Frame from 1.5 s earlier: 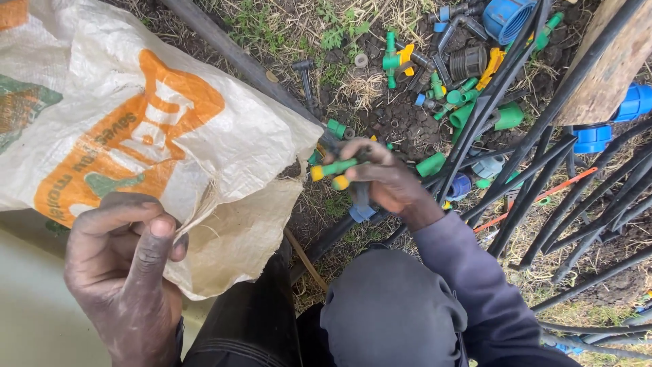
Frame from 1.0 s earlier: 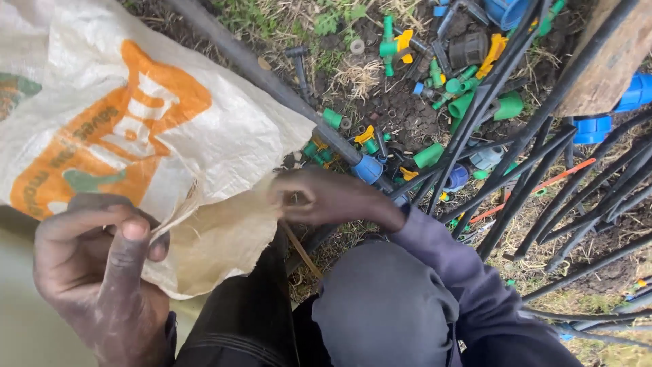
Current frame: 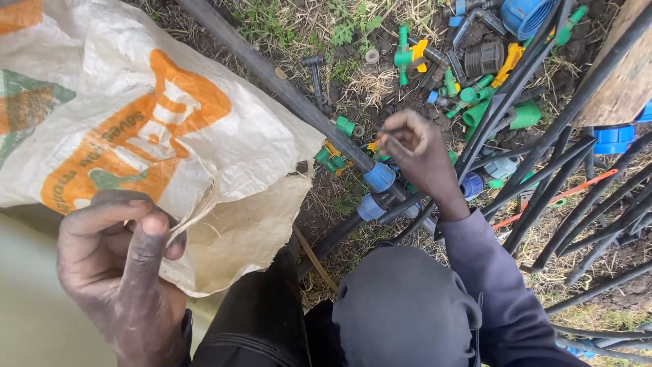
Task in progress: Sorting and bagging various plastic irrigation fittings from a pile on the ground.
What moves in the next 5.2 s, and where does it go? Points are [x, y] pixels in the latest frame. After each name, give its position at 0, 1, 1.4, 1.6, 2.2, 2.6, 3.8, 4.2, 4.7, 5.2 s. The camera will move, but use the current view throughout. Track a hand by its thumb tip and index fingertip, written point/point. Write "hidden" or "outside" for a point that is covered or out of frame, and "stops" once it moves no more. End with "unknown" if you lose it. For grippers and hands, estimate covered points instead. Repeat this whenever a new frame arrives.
white woven sack with orange print: [163, 143] [154, 147] [168, 152] [165, 156] [172, 145] [168, 146] [39, 177] [41, 172] [45, 173] [38, 173]
black elbow connector: [315, 75] [356, 97] hidden hidden hidden hidden hidden hidden hidden hidden
short green cap fitting: [347, 126] [347, 126] [347, 126] [347, 126] [347, 126] [347, 126] [377, 139] [330, 188] hidden hidden
green valve with yellow handle: [331, 157] [331, 157] [331, 157] [331, 157] [331, 157] [331, 157] [331, 157] [331, 157] [337, 163] [343, 171]
left hand: [159, 216]/[142, 219] [116, 226]/[102, 226] [137, 230]/[123, 230] [134, 237]/[116, 237] [141, 225]/[125, 222] [140, 226]/[124, 228] [138, 230]/[142, 223] [146, 228]/[148, 222] [148, 227]/[149, 219] [150, 229]/[155, 216]
right hand: [382, 139]/[384, 135] [349, 112]/[340, 106] [345, 124]/[342, 122] [366, 136]/[339, 126] [288, 226]/[270, 219] [359, 146]/[350, 130] [380, 125]/[365, 118] [316, 206]/[324, 201] [339, 170]/[327, 154] [333, 171]/[320, 161]

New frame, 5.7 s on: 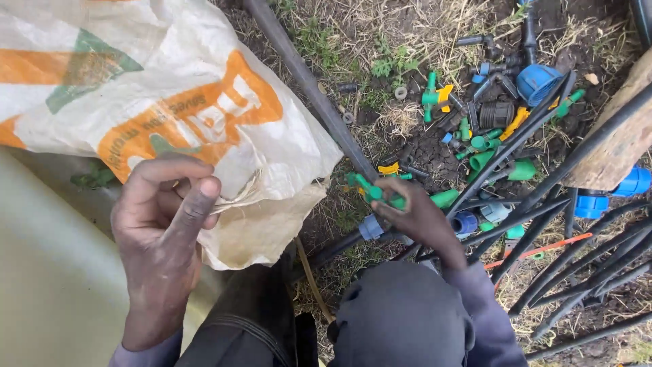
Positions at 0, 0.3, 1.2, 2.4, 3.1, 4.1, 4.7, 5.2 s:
white woven sack with orange print: [188, 117] [212, 108] [200, 135] [198, 119] [215, 129] [188, 131] [162, 154] [126, 158]
green valve with yellow handle: [371, 190] [337, 193] hidden hidden hidden hidden hidden hidden
left hand: [213, 180]/[204, 175] [253, 185]/[248, 175] [108, 175]/[95, 174] [235, 196]/[223, 180] [176, 180]/[155, 174] [150, 180]/[129, 180] [27, 236]/[48, 270] outside/[2, 243]
right hand: [373, 204]/[369, 191] [335, 213]/[334, 188] [339, 204]/[353, 205] [394, 179]/[402, 169] [361, 152]/[362, 150] [347, 111]/[343, 84] [324, 157]/[318, 155] [335, 159]/[340, 165]

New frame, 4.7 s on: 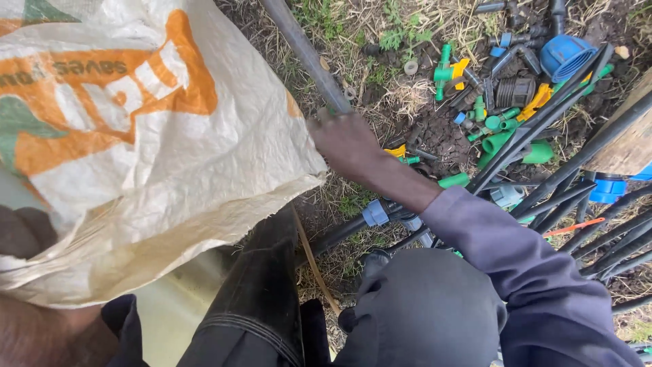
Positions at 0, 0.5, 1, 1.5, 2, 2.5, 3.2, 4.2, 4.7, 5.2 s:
white woven sack with orange print: [148, 133] [103, 138] [100, 124] [121, 123] [124, 112] [159, 93] [234, 94] [224, 102] [229, 94] [219, 106]
green valve with yellow handle: [401, 156] [401, 156] [401, 156] [401, 156] [401, 156] [401, 156] [401, 156] [401, 156] [401, 147] [401, 138]
green tubular connector: hidden hidden hidden hidden [359, 178] [338, 197] hidden hidden hidden hidden
left hand: outside/[27, 262] outside outside outside/[10, 197] [67, 157]/[42, 158] [234, 197]/[232, 168] [243, 194]/[227, 165] [232, 197]/[218, 168] [244, 190]/[226, 167] [229, 184]/[216, 166]
right hand: [326, 135]/[320, 133] [338, 137]/[342, 143] [337, 220]/[340, 180] [303, 176]/[308, 172] [350, 193]/[352, 183] [333, 208]/[340, 204] [400, 175]/[387, 159] [416, 147]/[416, 114] [426, 156]/[376, 133] [414, 150]/[400, 133]

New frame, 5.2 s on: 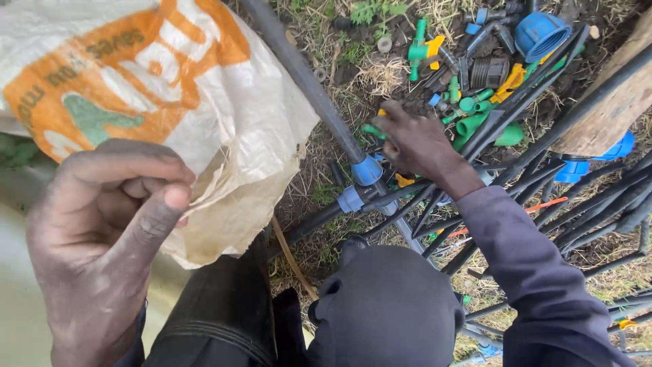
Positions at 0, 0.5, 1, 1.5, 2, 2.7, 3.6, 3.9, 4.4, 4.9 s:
white woven sack with orange print: [168, 102] [179, 92] [202, 86] [174, 84] [175, 85] [181, 87] [175, 87] [168, 81] [174, 88] [196, 92]
green valve with yellow handle: [377, 127] [408, 154] hidden hidden hidden hidden hidden hidden hidden hidden
green valve with yellow handle: [422, 51] [422, 51] [422, 51] [422, 51] [501, 68] [484, 83] [458, 110] [449, 119] [483, 138] hidden
left hand: [187, 190]/[170, 171] [201, 186]/[187, 168] [190, 196]/[174, 176] [207, 193]/[197, 172] [201, 193]/[193, 172] [201, 192]/[191, 168] [199, 191]/[189, 166] [198, 186]/[190, 164] [209, 185]/[198, 164] [163, 204]/[148, 187]
right hand: [390, 140]/[375, 122] [422, 168]/[398, 139] [220, 184]/[220, 165] [396, 57]/[422, 17] [523, 60]/[499, 35] [469, 80]/[481, 67] [441, 97]/[457, 81] [433, 141]/[431, 115] [454, 144]/[443, 136] [229, 215]/[210, 166]

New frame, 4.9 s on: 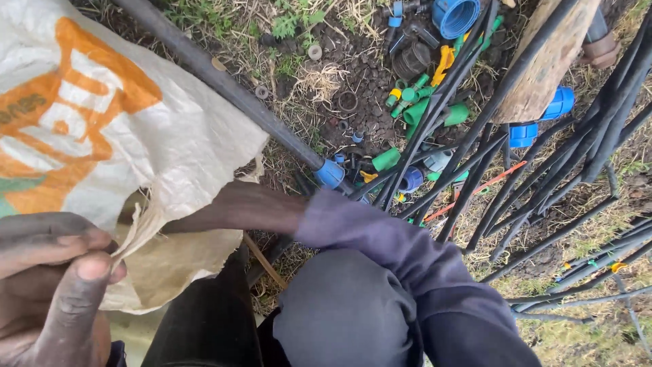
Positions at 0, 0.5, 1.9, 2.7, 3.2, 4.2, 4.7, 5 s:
white woven sack with orange print: [112, 138] [100, 133] [89, 138] [84, 137] [92, 142] [106, 128] [121, 133] [105, 129]
green valve with yellow handle: [485, 34] [485, 34] [485, 34] [485, 34] [485, 34] [485, 34] [445, 47] [439, 52]
left hand: [96, 257]/[79, 242] [150, 230]/[130, 215] [140, 237]/[127, 220] [127, 237]/[115, 219] [134, 234]/[123, 216] [142, 234]/[123, 218] [146, 235]/[129, 220] [143, 235]/[133, 219]
right hand: [183, 250]/[164, 202] [351, 131]/[365, 139] [389, 96]/[447, 69] [390, 105]/[417, 88] [400, 107]/[413, 85] [330, 158]/[326, 154] [443, 67]/[448, 50] [439, 78]/[484, 28]

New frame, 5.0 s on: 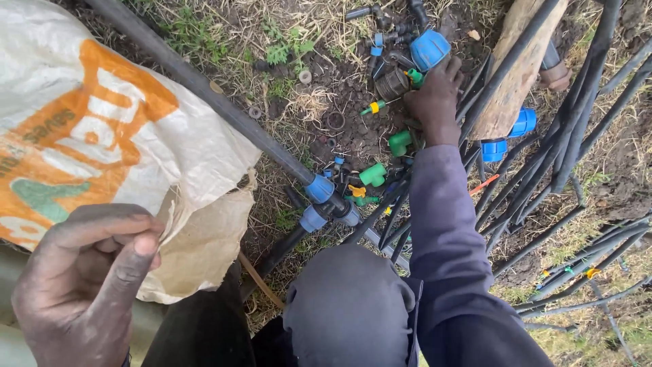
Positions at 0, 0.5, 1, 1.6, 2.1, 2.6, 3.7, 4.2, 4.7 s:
white woven sack with orange print: [122, 143] [114, 143] [115, 148] [111, 150] [105, 148] [128, 144] [88, 154] [93, 157] [98, 151]
black pipe fitting with blue tip: [418, 14] [418, 14] [418, 14] [418, 14] [418, 14] [418, 14] [398, 21] [368, 37] [356, 44]
green valve with yellow handle: [415, 76] [407, 85] [340, 94] [333, 95] [363, 118] hidden hidden hidden hidden
left hand: [153, 238]/[143, 224] [154, 238]/[145, 222] [160, 236]/[154, 222] [160, 239]/[154, 224] [160, 241]/[154, 222] [152, 253]/[133, 239] [153, 253]/[144, 240] [151, 253]/[146, 238] [162, 248]/[154, 235]
right hand: [415, 99]/[452, 56] [415, 102]/[417, 94] [337, 112]/[354, 71] [353, 109]/[341, 88] [361, 124]/[358, 118] [178, 229]/[189, 220] [419, 44]/[412, 48] [394, 54]/[387, 37] [365, 60]/[373, 42]

